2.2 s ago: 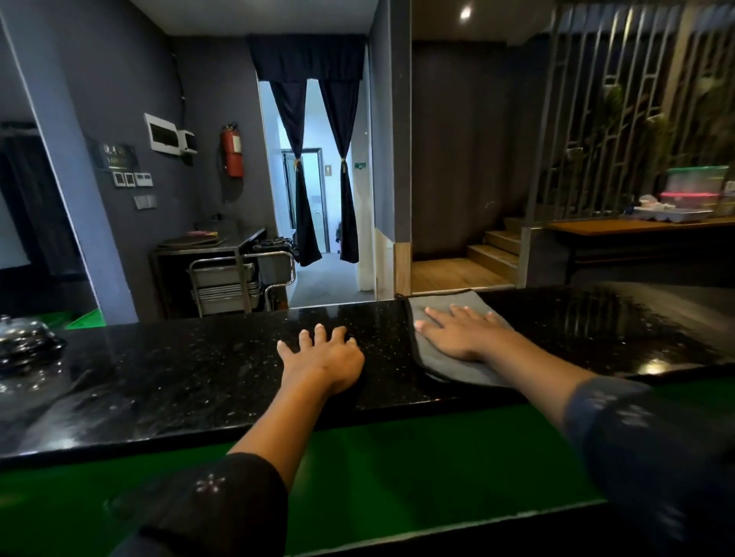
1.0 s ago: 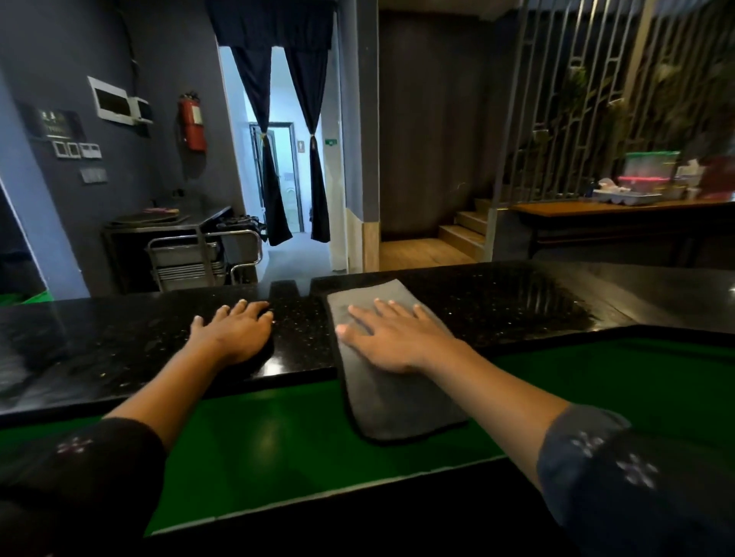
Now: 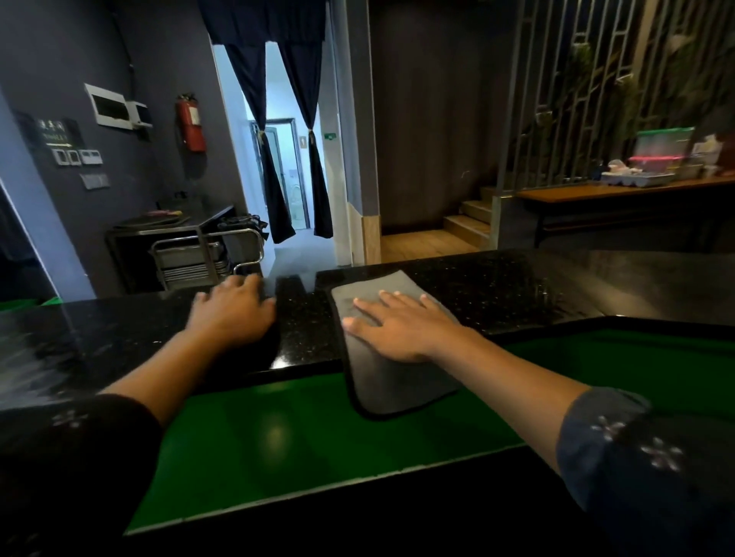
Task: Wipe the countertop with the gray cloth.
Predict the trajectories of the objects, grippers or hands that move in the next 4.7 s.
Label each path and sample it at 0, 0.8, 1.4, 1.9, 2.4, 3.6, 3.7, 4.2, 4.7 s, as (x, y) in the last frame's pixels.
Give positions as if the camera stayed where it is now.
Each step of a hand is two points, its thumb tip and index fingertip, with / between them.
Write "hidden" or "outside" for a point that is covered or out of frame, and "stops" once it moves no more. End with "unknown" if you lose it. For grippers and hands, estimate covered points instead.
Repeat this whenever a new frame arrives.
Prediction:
gray cloth: (393, 341) (453, 318) (407, 283) (474, 307) (505, 284) (514, 308) (517, 310) (508, 332) (435, 329)
left hand: (272, 299)/(259, 281) (344, 297)/(326, 283) (340, 296)/(326, 282) (342, 297)/(327, 285) (448, 288)/(433, 283) (449, 282)/(436, 269) (449, 284)/(437, 269) (425, 269)/(420, 262) (222, 333)/(217, 316)
right hand: (344, 317)/(355, 295) (421, 307)/(415, 288) (379, 265)/(381, 259) (428, 291)/(425, 275) (471, 269)/(476, 259) (486, 297)/(476, 280) (478, 284)/(472, 271) (460, 297)/(462, 279) (384, 301)/(398, 280)

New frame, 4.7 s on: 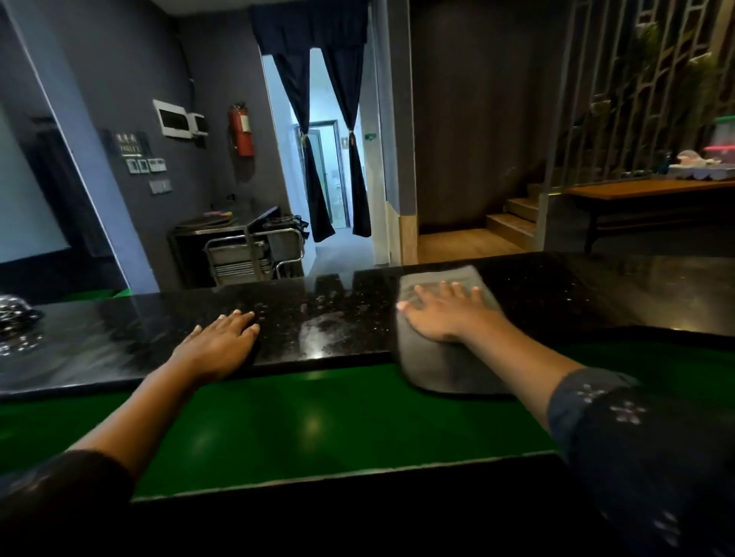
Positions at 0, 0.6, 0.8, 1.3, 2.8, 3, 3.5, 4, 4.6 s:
gray cloth: (451, 330) (434, 327) (367, 324) (375, 322) (318, 327) (338, 312) (239, 350) (168, 323) (331, 308)
left hand: (255, 326)/(252, 310) (252, 324)/(250, 308) (256, 321)/(254, 306) (251, 324)/(253, 307) (175, 331)/(171, 312) (61, 356)/(62, 335) (24, 366)/(61, 337) (14, 362)/(59, 333) (13, 358)/(57, 334)
right hand: (401, 301)/(418, 282) (385, 300)/(395, 284) (320, 305)/(342, 282) (329, 303)/(340, 286) (283, 325)/(298, 306) (291, 299)/(321, 283) (192, 342)/(210, 319) (117, 313)/(155, 297) (288, 296)/(318, 283)

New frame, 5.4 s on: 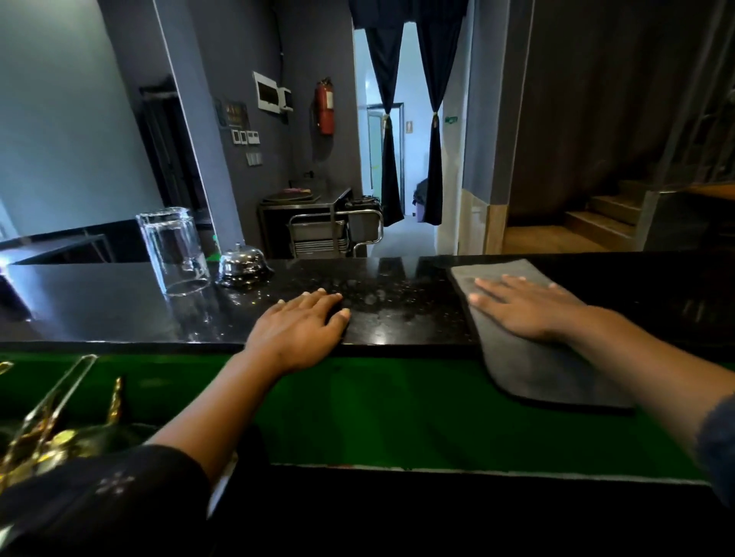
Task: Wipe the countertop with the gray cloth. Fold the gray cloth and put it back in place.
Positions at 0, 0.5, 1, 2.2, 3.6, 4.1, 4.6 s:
gray cloth: (534, 333) (414, 326) (382, 295) (280, 323) (353, 350) (357, 348) (360, 332)
left hand: (348, 309)/(342, 289) (435, 284)/(419, 252) (423, 277)/(414, 268) (320, 297)/(328, 282) (301, 304)/(274, 303) (308, 301)/(309, 303) (305, 280)/(308, 255)
right hand: (471, 293)/(476, 278) (445, 253)/(441, 243) (462, 287)/(462, 274) (389, 293)/(395, 277) (395, 306)/(408, 320) (389, 312)/(392, 308) (425, 255)/(414, 247)

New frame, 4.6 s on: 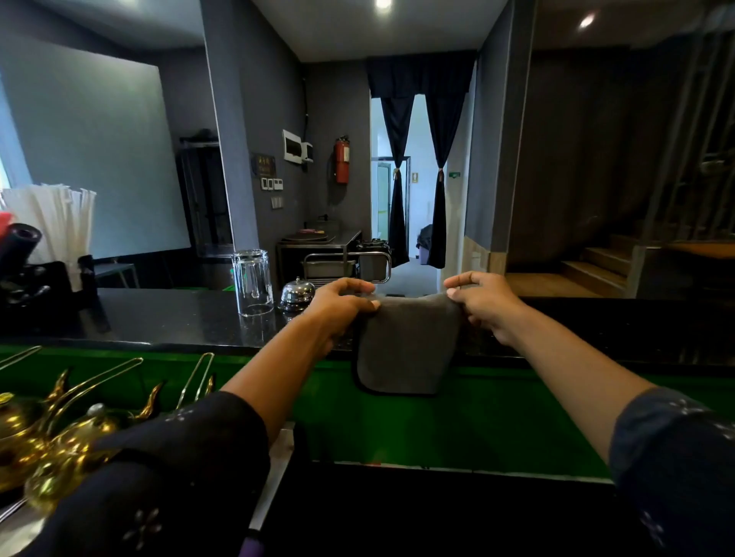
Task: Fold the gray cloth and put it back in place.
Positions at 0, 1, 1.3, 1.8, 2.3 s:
gray cloth: (407, 340) (424, 290) (393, 327) (298, 338) (280, 329)
left hand: (378, 303)/(377, 288) (385, 240)/(385, 238) (351, 275)/(349, 271) (263, 299)/(248, 289) (260, 287)/(251, 272)
right hand: (449, 291)/(442, 286) (473, 244)/(465, 250) (429, 278)/(426, 285) (325, 300)/(327, 304) (302, 307)/(307, 291)

